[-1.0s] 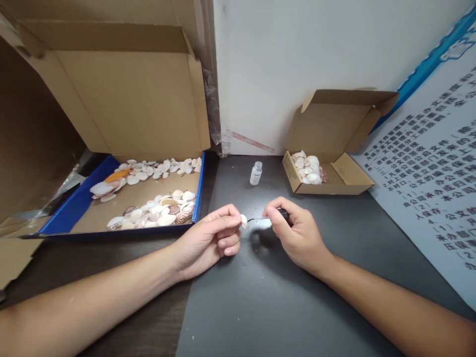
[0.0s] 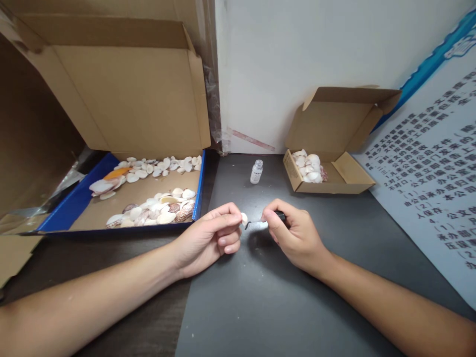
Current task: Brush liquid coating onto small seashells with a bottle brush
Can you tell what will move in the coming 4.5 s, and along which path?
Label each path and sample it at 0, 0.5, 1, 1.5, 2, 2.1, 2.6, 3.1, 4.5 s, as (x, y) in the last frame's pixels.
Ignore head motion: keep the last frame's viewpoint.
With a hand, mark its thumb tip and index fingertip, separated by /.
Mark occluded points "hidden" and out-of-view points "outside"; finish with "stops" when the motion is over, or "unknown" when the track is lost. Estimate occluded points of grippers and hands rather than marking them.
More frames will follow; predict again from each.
right hand: (263, 211)/(266, 226) (262, 215)/(266, 229) (265, 209)/(267, 223) (263, 216)/(267, 230) (264, 210)/(267, 225) (266, 208)/(270, 223) (265, 214)/(269, 228) (263, 214)/(267, 224) (261, 224)/(268, 233)

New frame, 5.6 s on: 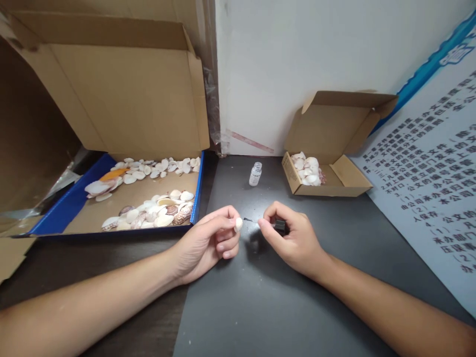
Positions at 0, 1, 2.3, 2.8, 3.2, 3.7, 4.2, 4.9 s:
small white seashell: (239, 223) (242, 240) (241, 235) (241, 238) stops
bottle brush with black cap: (266, 224) (268, 234) (265, 233) (264, 232) (263, 232) (265, 236) stops
left hand: (240, 222)/(234, 227) (245, 238)/(236, 244) (242, 235)/(234, 238) (243, 238)/(235, 241) stops
right hand: (261, 221)/(269, 231) (258, 230)/(270, 241) (257, 227)/(269, 239) (255, 228)/(269, 240) (255, 228)/(273, 239) stops

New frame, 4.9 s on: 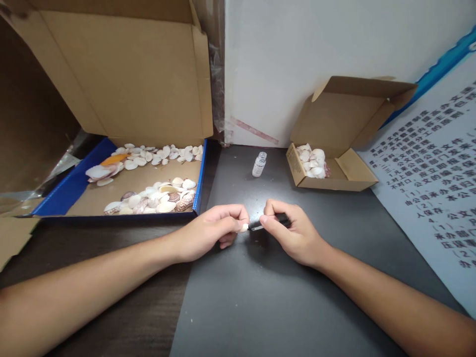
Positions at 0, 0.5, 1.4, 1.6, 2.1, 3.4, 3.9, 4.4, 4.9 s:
right hand: (259, 216)/(278, 229) (258, 216)/(277, 229) (261, 212)/(278, 228) (263, 212)/(281, 229) (261, 215)/(281, 232) (262, 220)/(279, 226) (264, 224)/(278, 227) (266, 224)/(279, 226) (264, 218)/(280, 223)

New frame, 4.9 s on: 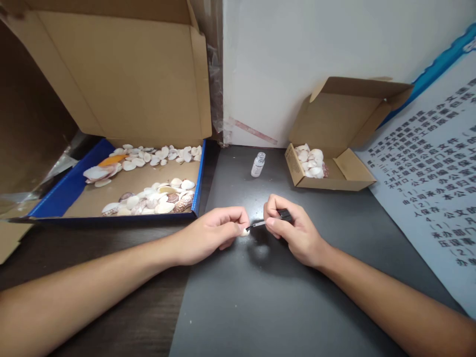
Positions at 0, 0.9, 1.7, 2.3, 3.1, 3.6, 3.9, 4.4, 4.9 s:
bottle brush with black cap: (268, 221) (269, 222) (267, 223) (269, 222) (267, 223) (269, 229) (270, 229) (269, 231) (268, 226)
right hand: (263, 219)/(279, 224) (267, 224)/(279, 225) (264, 222)/(278, 226) (266, 218)/(281, 224) (264, 221)/(278, 226) (263, 222)/(280, 233) (262, 214)/(282, 234) (257, 219)/(283, 235) (256, 216)/(279, 233)

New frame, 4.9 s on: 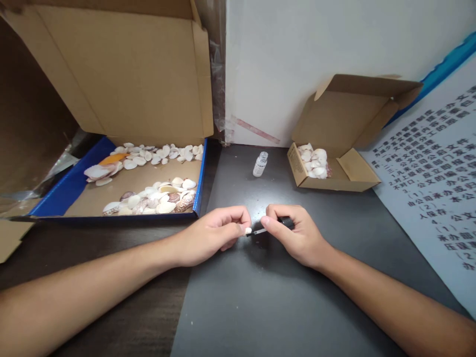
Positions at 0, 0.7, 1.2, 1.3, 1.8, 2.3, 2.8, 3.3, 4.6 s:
small white seashell: (248, 231) (248, 230) (248, 222) (248, 219) (246, 213) stops
bottle brush with black cap: (271, 228) (273, 221) (273, 218) (273, 214) (272, 214) (269, 215) (268, 214) (268, 220) (266, 224)
left hand: (252, 229)/(241, 235) (253, 228)/(243, 236) (255, 223)/(247, 225) (254, 220)/(246, 222) (251, 213)/(246, 217) (252, 212)/(244, 215) stops
right hand: (259, 217)/(282, 235) (264, 213)/(283, 231) (260, 211)/(276, 229) (262, 206)/(274, 225) (260, 210)/(270, 222) (261, 216)/(266, 221) (262, 215)/(268, 221) (262, 223)/(269, 227) (258, 223)/(265, 228)

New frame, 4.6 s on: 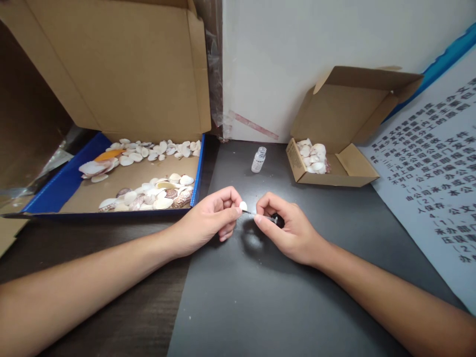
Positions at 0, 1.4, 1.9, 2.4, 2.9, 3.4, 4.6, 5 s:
bottle brush with black cap: (264, 218) (264, 211) (264, 215) (265, 213) (266, 210) (264, 217) (264, 212) (269, 208)
left hand: (250, 208)/(239, 210) (249, 211)/(238, 211) (248, 210)/(238, 211) (249, 210)/(238, 212) (248, 210)/(238, 211) (248, 209)/(236, 211) (245, 208)/(234, 210) (243, 199)/(238, 206)
right hand: (256, 217)/(263, 222) (259, 213)/(262, 218) (261, 216)/(264, 221) (260, 213)/(264, 220) (262, 212)/(267, 219) (261, 218)/(266, 225) (259, 214)/(263, 220) (266, 209)/(269, 217)

